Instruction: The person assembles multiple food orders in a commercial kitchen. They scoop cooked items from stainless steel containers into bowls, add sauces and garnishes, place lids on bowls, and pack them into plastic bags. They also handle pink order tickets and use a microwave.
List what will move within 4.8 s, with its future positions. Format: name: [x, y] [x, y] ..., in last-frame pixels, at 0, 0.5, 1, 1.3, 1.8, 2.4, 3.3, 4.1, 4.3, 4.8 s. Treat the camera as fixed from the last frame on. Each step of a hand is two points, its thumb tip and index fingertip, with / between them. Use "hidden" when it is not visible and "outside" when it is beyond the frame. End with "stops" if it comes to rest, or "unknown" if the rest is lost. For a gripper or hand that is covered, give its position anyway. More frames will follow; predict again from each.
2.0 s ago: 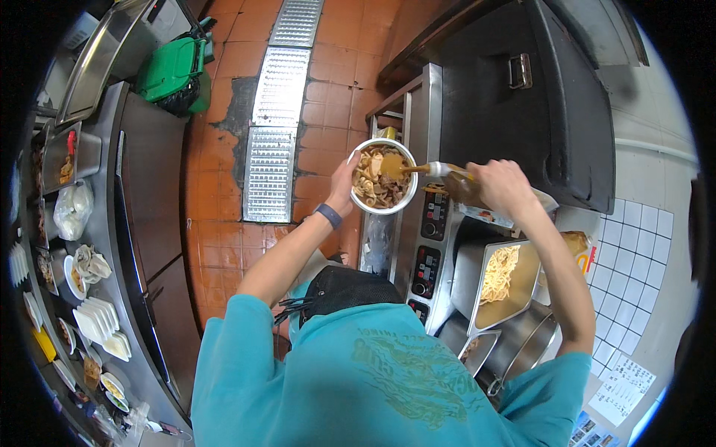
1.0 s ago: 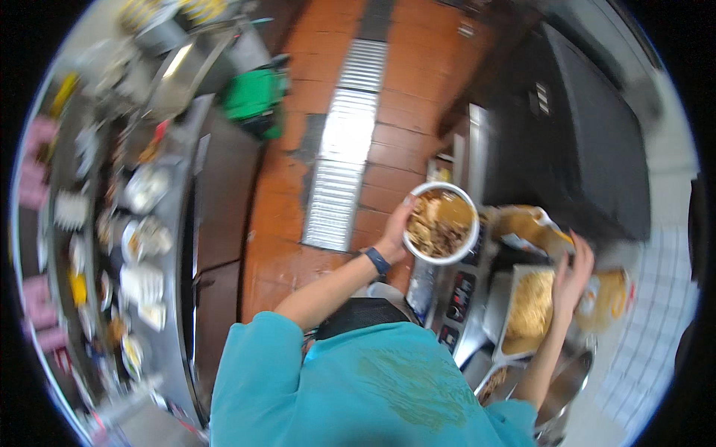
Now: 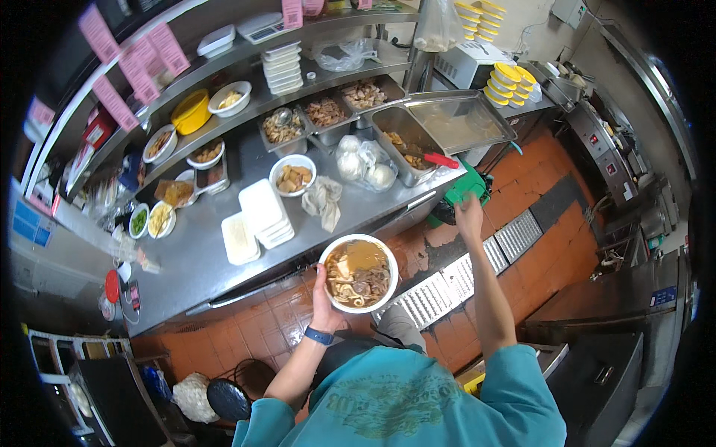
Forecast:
white bowl of noodles and meat: [358, 274] [352, 203] [361, 179] [365, 174] [378, 163] [368, 172] [371, 162] [362, 172] [361, 173] [361, 180]
red-handled metal tongs: [432, 158] [416, 146] [400, 145] [415, 144] [401, 156] [397, 138] [419, 150] [407, 143] [426, 146] [430, 160]
left hand: [321, 264]/[343, 258] [316, 199]/[333, 193] [327, 174]/[341, 170] [333, 167]/[347, 167] [347, 155]/[363, 157] [337, 163]/[353, 165] [341, 154]/[355, 156] [332, 165]/[346, 164] [329, 167]/[343, 166] [330, 174]/[345, 172]
right hand: [455, 206]/[464, 195] [421, 159]/[435, 162] [407, 155]/[415, 160] [427, 156]/[427, 167] [435, 180]/[439, 173] [408, 150]/[421, 150] [455, 166]/[455, 169] [412, 149]/[425, 156] [439, 155]/[446, 162] [466, 170]/[466, 172]

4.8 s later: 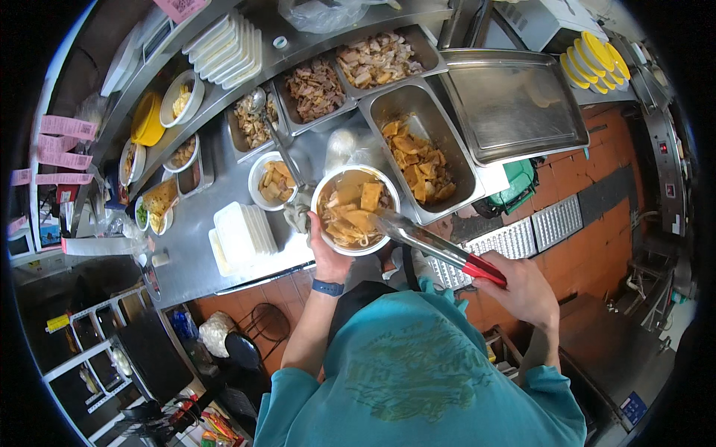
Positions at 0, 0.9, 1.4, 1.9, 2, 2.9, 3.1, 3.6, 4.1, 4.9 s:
white bowl of noodles and meat: [356, 210] [262, 297] [213, 295] [206, 264] [205, 260] [191, 263] stops
red-handled metal tongs: [439, 248] [407, 184] stops
long pink order ticket: hidden hidden hidden [105, 113] [105, 113] [86, 156] [87, 169] [72, 195] stops
small metal spoon: hidden hidden [155, 223] [155, 223] [155, 223] [155, 223] [155, 223] [167, 217] [174, 203] [183, 238]
left hand: [309, 212]/[335, 197] [235, 299]/[252, 280] [195, 308]/[209, 292] [192, 275]/[198, 269] [193, 272]/[198, 265] [197, 266]/[198, 261] [196, 266]/[197, 260] [160, 239]/[160, 233] [176, 222]/[176, 215] [171, 226]/[175, 218]
right hand: [485, 282]/[488, 271] [299, 299]/[298, 295] [238, 291]/[238, 291] [224, 263]/[226, 262] [224, 262]/[225, 261] [88, 184]/[89, 173] [105, 194]/[105, 186] [169, 232]/[176, 223] [179, 210]/[179, 206] [189, 249]/[191, 244]

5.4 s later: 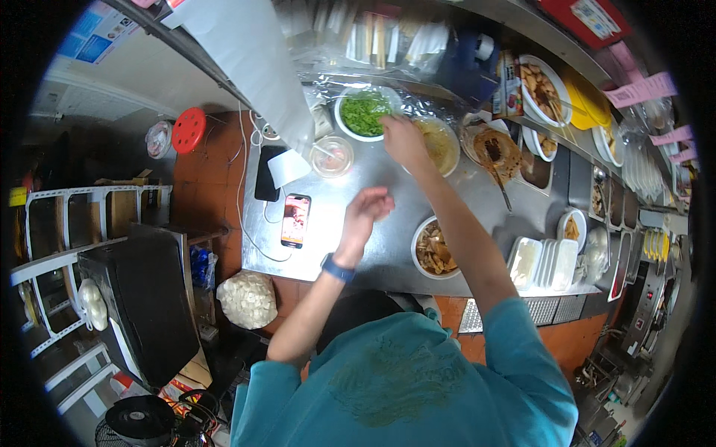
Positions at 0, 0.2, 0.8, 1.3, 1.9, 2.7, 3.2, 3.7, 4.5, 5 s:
white bowl of noodles and meat: [436, 248] [436, 248] [436, 248] [446, 236] [454, 216] [454, 216] [454, 218] [454, 218] [454, 219] [448, 223]
long-handled metal sauce ladle: [500, 184] [500, 184] [500, 184] [500, 184] [500, 165] [505, 186] [500, 181] [498, 181] [504, 202] [492, 243]
pinch of chopped green onions: hidden [375, 112] [421, 156] [462, 225] stops
left hand: [378, 205]/[383, 193] [348, 257]/[354, 245] [404, 261]/[403, 250] [415, 236]/[415, 232] [424, 219]/[423, 216] [423, 220]/[423, 217] [424, 222]/[422, 217] [424, 221]/[422, 217] [424, 222]/[422, 218] [416, 223]/[416, 217]
right hand: [390, 130]/[386, 119] [375, 120]/[374, 111] [424, 156]/[421, 144] [493, 225]/[500, 224] [503, 196]/[505, 194] [524, 197]/[513, 197] [508, 209]/[507, 210] [507, 197]/[509, 200] [526, 216]/[512, 214] [515, 286]/[506, 280]

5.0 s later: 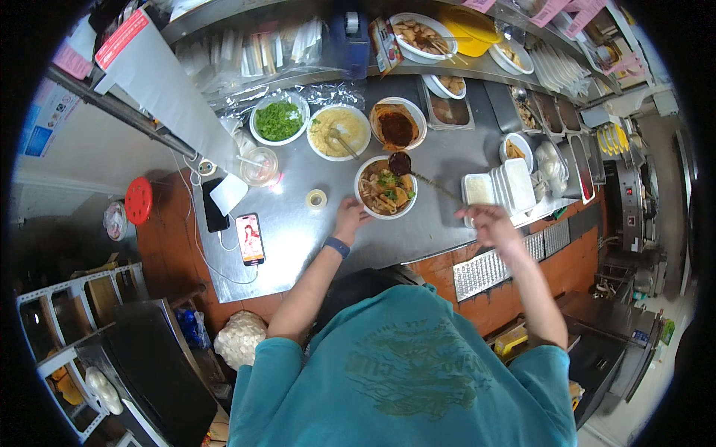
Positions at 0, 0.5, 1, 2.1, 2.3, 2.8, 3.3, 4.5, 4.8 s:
white bowl of noodles and meat: [386, 187] [386, 188] [389, 192] [389, 192] [393, 200] [385, 203] [386, 208] [395, 203] [404, 198]
long pink order ticket: outside outside outside outside outside outside outside [558, 86] [536, 152]
long-handled metal sauce ladle: [427, 181] [424, 206] [417, 148] [391, 150] stops
round yellow lid: hidden hidden hidden [466, 178] [386, 198] [384, 202] [385, 205] [393, 199] [404, 195]
left hand: [361, 203]/[360, 199] [363, 204]/[362, 200] [358, 207]/[355, 199] [355, 225]/[352, 222] [347, 210]/[345, 204] [352, 210]/[354, 205] [359, 176]/[361, 179] [375, 223]/[363, 203] [378, 208]/[376, 185]
right hand: [471, 212]/[461, 212] [455, 245]/[447, 240] [442, 172]/[427, 169] [490, 179]/[490, 167] [411, 199]/[407, 191] [408, 196]/[409, 194] [385, 175]/[386, 173] [546, 7]/[531, 6] [414, 199]/[426, 204]

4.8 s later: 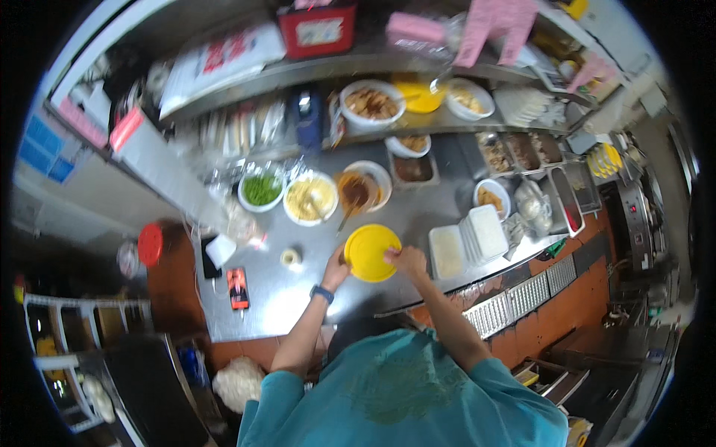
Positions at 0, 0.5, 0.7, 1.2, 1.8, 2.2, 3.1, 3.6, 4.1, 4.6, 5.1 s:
white bowl of noodles and meat: [373, 256] [402, 246] [402, 246] [402, 246] [402, 246] [402, 246] [387, 239] [495, 179] outside hidden hidden
long pink order ticket: [463, 200] [443, 281] [443, 281] [443, 281] [443, 281] [443, 281] [428, 265] [571, 208] hidden hidden hidden
round yellow lid: [373, 253] [402, 243] [402, 243] [402, 243] [402, 243] [402, 243] [387, 236] [495, 173] outside hidden hidden
white bowl with yellow lid: hidden hidden hidden outside outside [480, 185] [349, 287] stops
left hand: [353, 266]/[351, 245] [363, 252]/[364, 244] [396, 210]/[397, 191] unknown

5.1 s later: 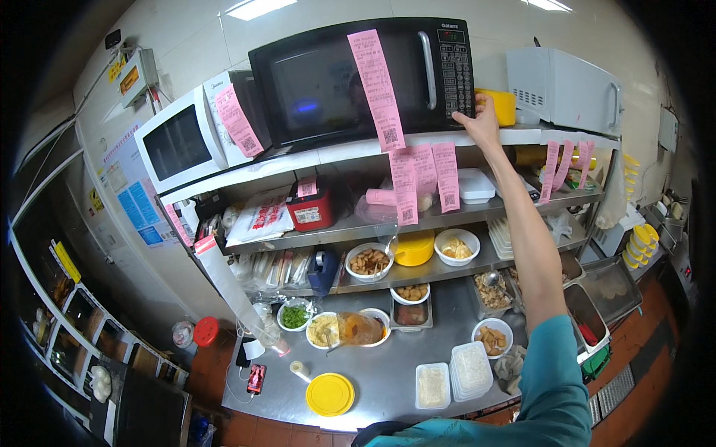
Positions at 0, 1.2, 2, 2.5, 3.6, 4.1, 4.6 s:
white bowl with yellow lid: [330, 394] [339, 396] [356, 397] [395, 388] [376, 380] stops
white plastic bag with red print: [262, 217] [262, 217] [262, 217] [271, 215] [330, 391] [314, 378] [321, 394]
left hand: outside [333, 415]/[322, 402] [344, 368]/[346, 369] [297, 206]/[291, 203] [306, 386]/[308, 388] [296, 374]/[298, 374] [304, 383]/[304, 378]
right hand: [453, 115]/[473, 100] [355, 416]/[367, 403] [362, 375]/[368, 376] [393, 410]/[400, 407] [355, 397]/[356, 397] [345, 402]/[345, 397] [330, 397]/[325, 394]

